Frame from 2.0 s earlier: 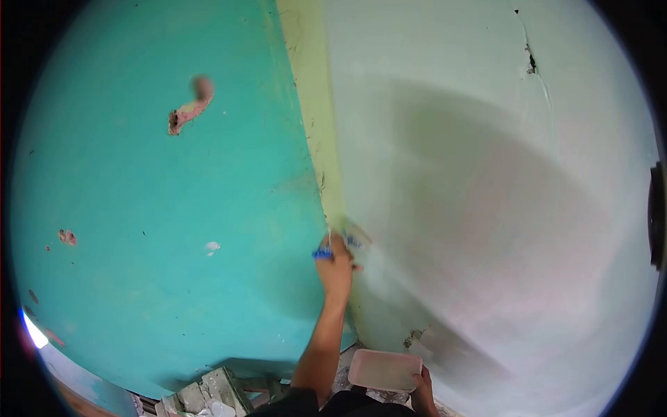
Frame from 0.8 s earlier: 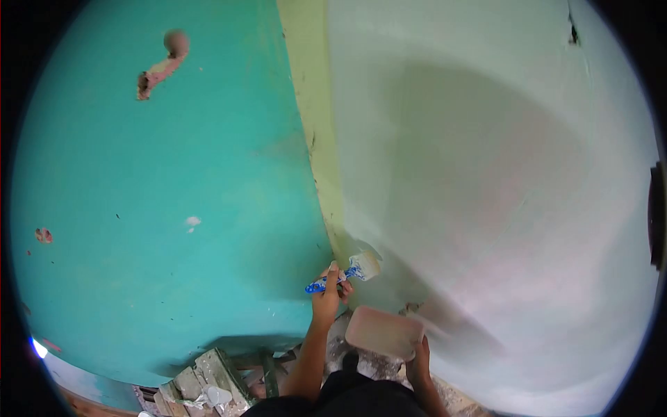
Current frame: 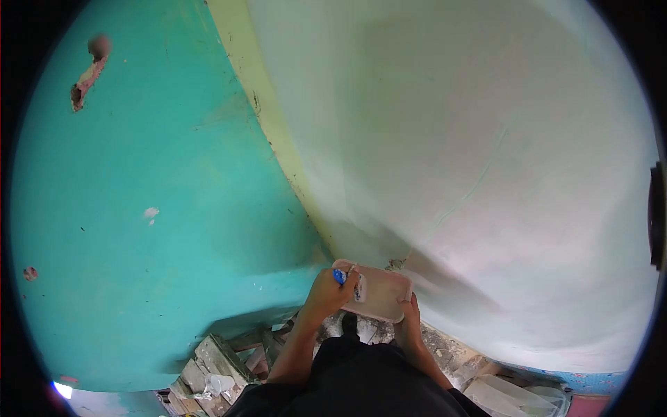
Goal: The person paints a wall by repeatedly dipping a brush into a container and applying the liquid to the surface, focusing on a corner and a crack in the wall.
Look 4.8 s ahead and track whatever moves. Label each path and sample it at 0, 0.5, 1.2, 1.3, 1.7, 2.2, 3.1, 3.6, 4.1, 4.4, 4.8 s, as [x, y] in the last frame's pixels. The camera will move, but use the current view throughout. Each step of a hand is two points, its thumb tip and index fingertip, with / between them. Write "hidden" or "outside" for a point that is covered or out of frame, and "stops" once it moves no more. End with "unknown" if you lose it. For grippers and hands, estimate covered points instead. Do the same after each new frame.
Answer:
blue-handled paintbrush: [350, 281] [340, 281] [334, 280] [331, 275] [276, 178] [287, 162] hidden [306, 202] [247, 116] hidden [260, 129]
pink rectangular plastic container: [373, 291] [377, 288] [375, 287] [374, 285] [369, 287] [374, 293] [372, 305] [376, 304] [373, 307] [371, 310] [376, 307]
left hand: [356, 268]/[352, 280] [328, 266]/[334, 283] [324, 266]/[330, 281] [315, 263]/[323, 276] [244, 180]/[264, 187] [262, 172]/[286, 177] unknown
right hand: [402, 299]/[399, 284] [409, 296]/[406, 279] [408, 298]/[405, 282] [408, 297]/[404, 281] [403, 299]/[400, 282] [405, 304]/[404, 291] [403, 314]/[402, 296] [405, 310]/[407, 298] [401, 315]/[402, 299] [400, 318]/[400, 300] [404, 313]/[405, 302]

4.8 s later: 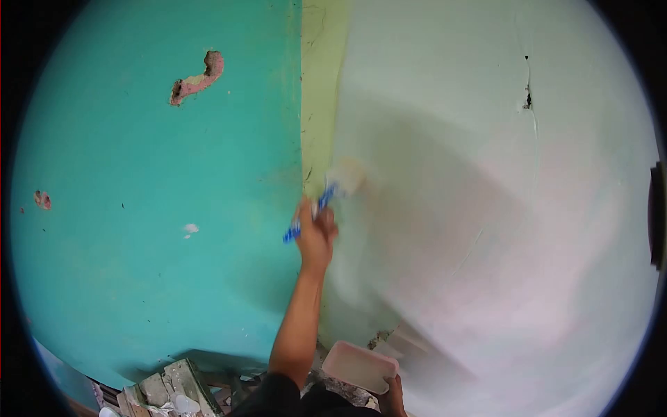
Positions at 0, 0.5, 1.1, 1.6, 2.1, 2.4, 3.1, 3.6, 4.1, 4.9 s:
blue-handled paintbrush: [323, 201] [315, 121] [313, 226] [322, 77] [328, 223] [329, 273] [348, 214] [336, 253] [353, 127] [361, 112]
left hand: [304, 202]/[315, 213] [310, 105]/[316, 118] [302, 220]/[308, 230] [316, 63]/[324, 72] [308, 221]/[322, 229] [323, 260]/[328, 273] [328, 219]/[342, 220] [336, 241]/[343, 258] [335, 118]/[350, 135] [367, 92]/[373, 122]

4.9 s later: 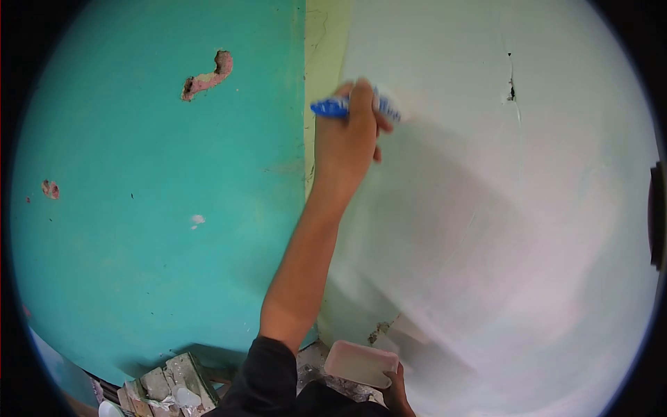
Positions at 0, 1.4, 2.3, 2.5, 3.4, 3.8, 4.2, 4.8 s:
blue-handled paintbrush: [361, 105] [316, 256] [330, 281] [325, 299] [347, 323] [350, 329] [327, 329] [320, 318]
pink rectangular plastic container: [362, 365] [356, 361] [353, 354] [358, 355] [362, 347] [363, 345] [359, 341] [355, 339]
left hand: [366, 88]/[371, 114] [303, 254]/[315, 261] [318, 277]/[331, 285] [318, 292]/[326, 302] [356, 320]/[351, 321] [353, 327]/[348, 326] [323, 321]/[328, 328] [309, 313]/[321, 316]
right hand: [385, 374]/[391, 357] [379, 368]/[386, 355] [379, 362]/[382, 349] [382, 362]/[385, 348] [388, 347]/[386, 339] [389, 347]/[388, 339] [386, 349]/[386, 338] [379, 346]/[383, 335]

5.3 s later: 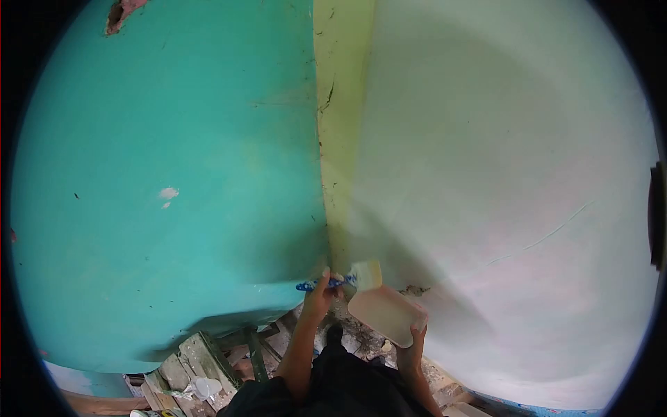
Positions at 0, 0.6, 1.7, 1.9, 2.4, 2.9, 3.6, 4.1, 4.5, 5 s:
blue-handled paintbrush: [340, 281] [336, 248] [338, 188] [337, 243] [350, 238] [345, 258] [375, 201] [345, 272] [362, 190] [350, 268]
pink rectangular plastic container: [388, 315] [388, 319] [381, 321] [386, 322] [391, 324] [391, 324] [388, 325] [391, 327] [393, 328] [397, 332]
left hand: [325, 272]/[336, 277] [329, 246]/[338, 247] [323, 194]/[338, 195] [329, 242]/[338, 244] [352, 235]/[357, 241] [338, 255]/[347, 258] [364, 195]/[378, 210] [342, 266]/[348, 273] [361, 183]/[372, 202] [344, 264]/[353, 267]

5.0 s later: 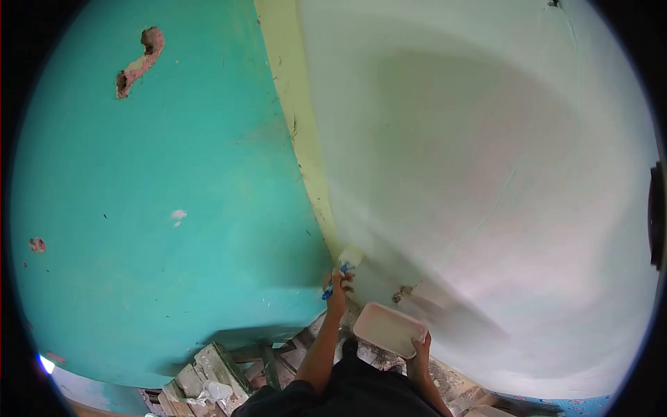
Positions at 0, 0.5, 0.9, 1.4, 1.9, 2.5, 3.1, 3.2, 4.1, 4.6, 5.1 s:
blue-handled paintbrush: [341, 273] [339, 211] [343, 212] [344, 271] [339, 235] [335, 288] [353, 309] [355, 309] [333, 306] [339, 259] [341, 286]
pink rectangular plastic container: [391, 330] [392, 327] [387, 328] [385, 326] [379, 323] [378, 320] [375, 318] [376, 319] [376, 313] [383, 322] [391, 327]
left hand: [335, 270]/[344, 272] [337, 197]/[345, 217] [326, 221]/[342, 219] [339, 265]/[346, 272] [323, 241]/[337, 243] [329, 279]/[339, 290] [362, 300]/[359, 310] [364, 302]/[362, 310] [321, 297]/[330, 305] [327, 261]/[338, 262] [337, 281]/[345, 283]
right hand: [414, 340]/[422, 325] [416, 338]/[423, 323] [411, 338]/[419, 323] [409, 334]/[417, 319] [408, 328]/[409, 315] [415, 320]/[408, 309] [412, 320]/[404, 309] [412, 321]/[404, 310] [412, 316]/[403, 305] [418, 324]/[411, 314] [425, 328]/[418, 318]

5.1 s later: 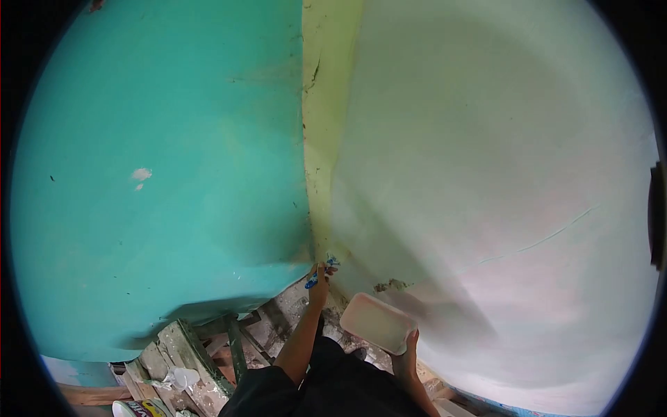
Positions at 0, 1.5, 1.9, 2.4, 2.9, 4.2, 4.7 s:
blue-handled paintbrush: [325, 270] [333, 272] [364, 265] [342, 274] [366, 248] [350, 244] [384, 201]
pink rectangular plastic container: [378, 324] [383, 328] [383, 334] [386, 343] [387, 350] [388, 355] [391, 358]
left hand: [321, 263]/[329, 267] [331, 269]/[339, 272] [363, 266]/[369, 270] [335, 271]/[344, 274] [358, 246]/[371, 248] [338, 246]/[348, 238] [390, 181]/[393, 194]
right hand: [416, 331]/[407, 318] [420, 336]/[412, 323] [419, 342]/[411, 330] [421, 348]/[414, 335] [421, 355]/[414, 343] [422, 359]/[414, 346] [425, 364]/[416, 349]

